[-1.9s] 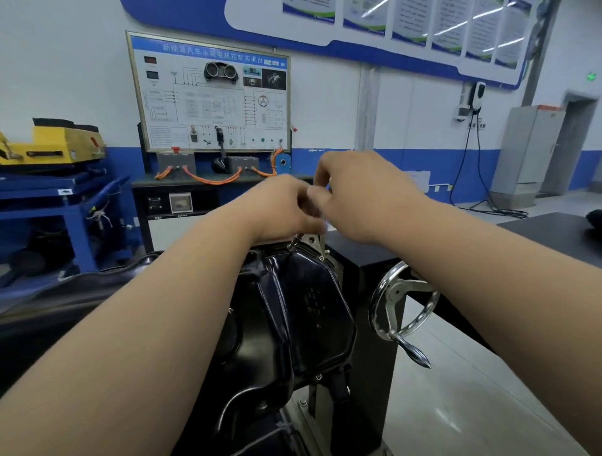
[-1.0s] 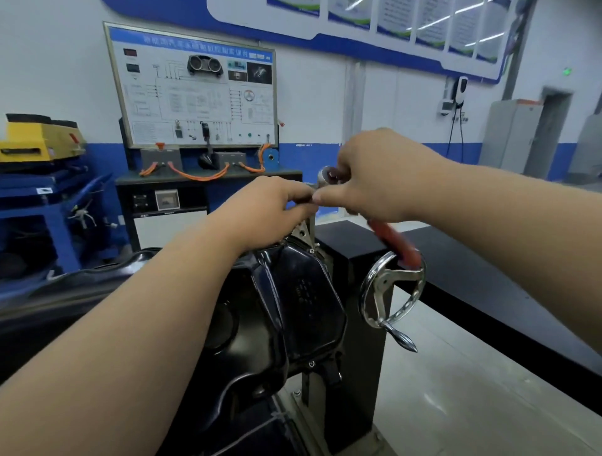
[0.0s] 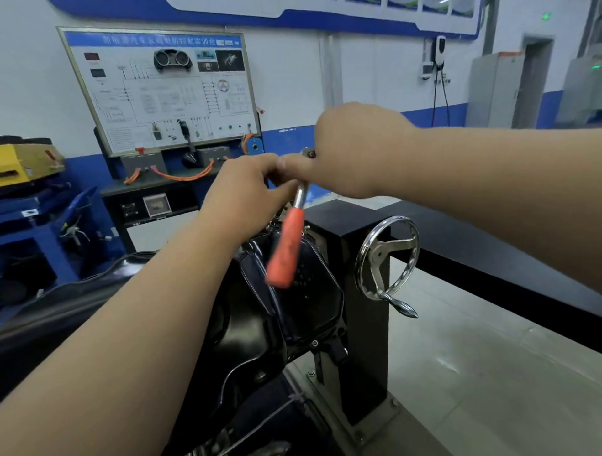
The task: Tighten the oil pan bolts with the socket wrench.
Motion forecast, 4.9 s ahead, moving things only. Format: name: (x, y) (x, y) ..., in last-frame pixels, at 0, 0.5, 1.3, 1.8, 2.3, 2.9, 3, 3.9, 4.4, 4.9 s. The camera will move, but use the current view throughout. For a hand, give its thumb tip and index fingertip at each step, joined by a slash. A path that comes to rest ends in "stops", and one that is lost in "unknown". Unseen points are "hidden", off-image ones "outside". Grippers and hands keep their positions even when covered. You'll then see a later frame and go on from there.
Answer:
socket wrench with red handle: (297, 207) (298, 201) (297, 205) (292, 205) (318, 213) (303, 161) (301, 156) (342, 201) (327, 207) (330, 216)
left hand: (301, 179)/(294, 182) (298, 170)/(291, 167) (290, 175)/(282, 180) (291, 177)/(280, 184) (297, 180)/(285, 197) (299, 190)/(300, 197) (300, 185)/(293, 194) (295, 180)/(292, 183) (287, 177)/(269, 188) (284, 183)/(272, 200)
right hand: (280, 158)/(340, 165) (284, 148)/(342, 156) (271, 146)/(327, 158) (277, 152)/(330, 168) (281, 172)/(333, 167) (304, 168)/(296, 148) (288, 170)/(315, 153) (277, 164)/(325, 158) (271, 159)/(323, 156) (274, 170)/(328, 164)

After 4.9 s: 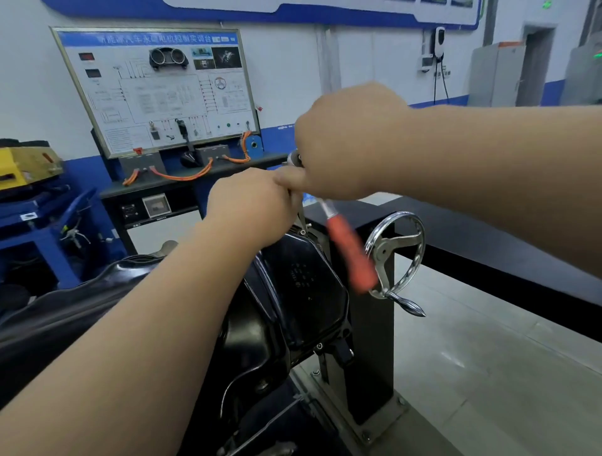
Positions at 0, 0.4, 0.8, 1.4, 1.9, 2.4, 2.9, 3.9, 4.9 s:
socket wrench with red handle: (332, 213) (296, 158) (299, 162) (283, 215) (356, 197) (301, 170) (299, 171) (297, 175) (302, 158)
left hand: (283, 179)/(271, 198) (293, 174)/(270, 190) (295, 180)/(270, 203) (280, 186)/(269, 198) (290, 183)/(273, 199) (296, 184)/(272, 206) (295, 183)/(276, 204) (290, 192)/(270, 204) (295, 179)/(273, 196)
right hand: (271, 165)/(329, 157) (280, 169)/(328, 151) (295, 172)/(317, 147) (267, 169)/(322, 164) (288, 180)/(328, 150) (292, 183)/(314, 158) (291, 189)/(303, 157) (301, 178)/(294, 156) (286, 174)/(325, 157)

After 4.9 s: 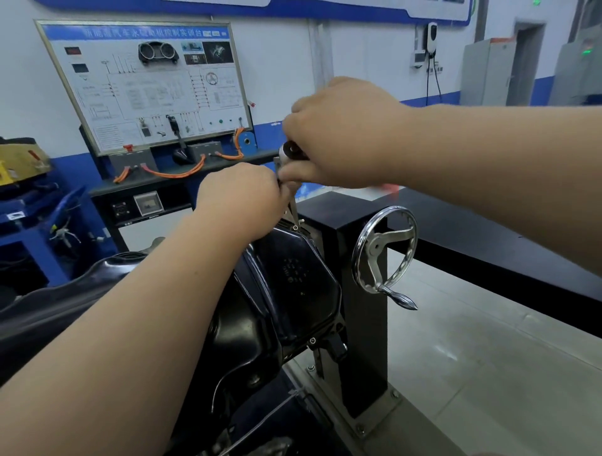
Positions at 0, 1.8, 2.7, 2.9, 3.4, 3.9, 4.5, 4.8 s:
socket wrench with red handle: (293, 152) (334, 223) (352, 264) (349, 268) (349, 268) (353, 271) (366, 264) (358, 271)
left hand: (286, 173)/(264, 191) (203, 208)/(217, 194) (228, 208)/(226, 213) (220, 215)/(241, 214) (221, 209)/(238, 208) (211, 214)/(228, 209) (211, 211)/(230, 220) (209, 227)/(230, 219)
right hand: (276, 167)/(316, 150) (316, 143)/(305, 161) (347, 213)/(334, 220) (344, 218)/(329, 225) (343, 221)/(328, 226) (345, 222)/(332, 228) (358, 217)/(348, 222) (351, 220)/(338, 226)

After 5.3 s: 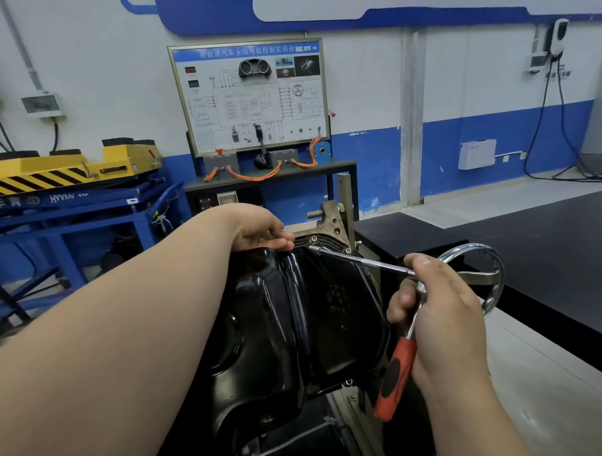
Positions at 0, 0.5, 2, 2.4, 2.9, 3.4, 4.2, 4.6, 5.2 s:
socket wrench with red handle: (414, 322) (386, 306) (337, 220) (300, 225) (269, 215) (269, 218) (286, 157) (295, 159) (282, 232)
left hand: (278, 240)/(287, 236) (278, 241)/(282, 244) (272, 243)/(272, 238) (274, 228)/(279, 230) (282, 218)/(275, 222) (285, 202)/(284, 208) (292, 202)/(295, 201) (294, 202)/(295, 197) (291, 203)/(294, 217)
right hand: (413, 261)/(395, 263) (378, 270)/(365, 266) (317, 211)/(317, 213) (268, 207)/(269, 196) (269, 185)/(248, 176) (273, 164)/(261, 161) (266, 161)/(310, 146) (280, 165)/(309, 148) (250, 168)/(316, 171)

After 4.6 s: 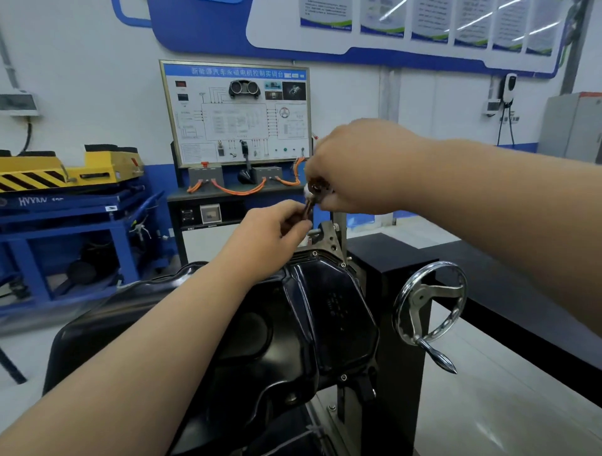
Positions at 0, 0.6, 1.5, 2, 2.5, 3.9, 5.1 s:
socket wrench with red handle: (316, 190) (302, 247) (313, 240) (314, 195) (314, 190) (310, 193) (303, 197)
left hand: (309, 222)/(310, 218) (306, 223)/(309, 235) (306, 220)/(311, 215) (306, 225)/(302, 228) (304, 220)/(300, 225) (302, 225)/(296, 226) (302, 231)/(303, 227)
right hand: (308, 195)/(331, 184) (285, 196)/(336, 201) (285, 196)/(335, 194) (300, 208)/(325, 192) (316, 194)/(289, 164) (299, 207)/(315, 192) (298, 210)/(302, 193)

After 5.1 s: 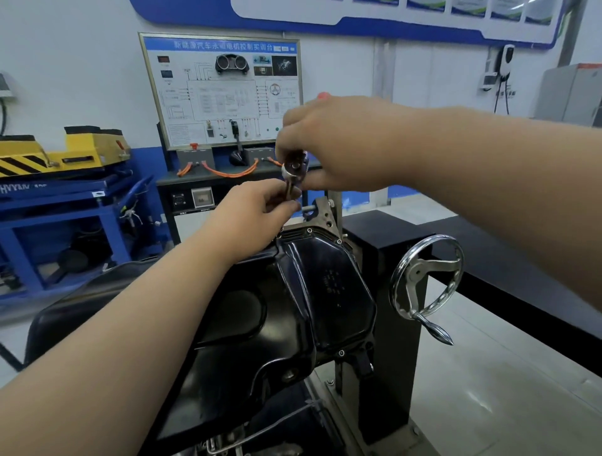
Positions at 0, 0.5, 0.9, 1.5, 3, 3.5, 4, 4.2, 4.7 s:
socket wrench with red handle: (295, 166) (338, 212) (299, 217) (353, 229) (284, 176) (300, 262) (289, 189) (309, 254) (287, 211)
left hand: (296, 204)/(296, 201) (304, 201)/(295, 202) (297, 200)/(291, 199) (285, 205)/(283, 219) (291, 210)/(292, 218) (281, 222)/(288, 228) (294, 213)/(299, 228) (288, 221)/(293, 236) (292, 216)/(293, 233)
right hand: (289, 180)/(294, 161) (281, 169)/(329, 163) (277, 170)/(325, 168) (270, 184)/(276, 160) (289, 178)/(278, 146) (277, 208)/(287, 201) (281, 193)/(286, 165) (265, 207)/(313, 217) (284, 189)/(294, 182)

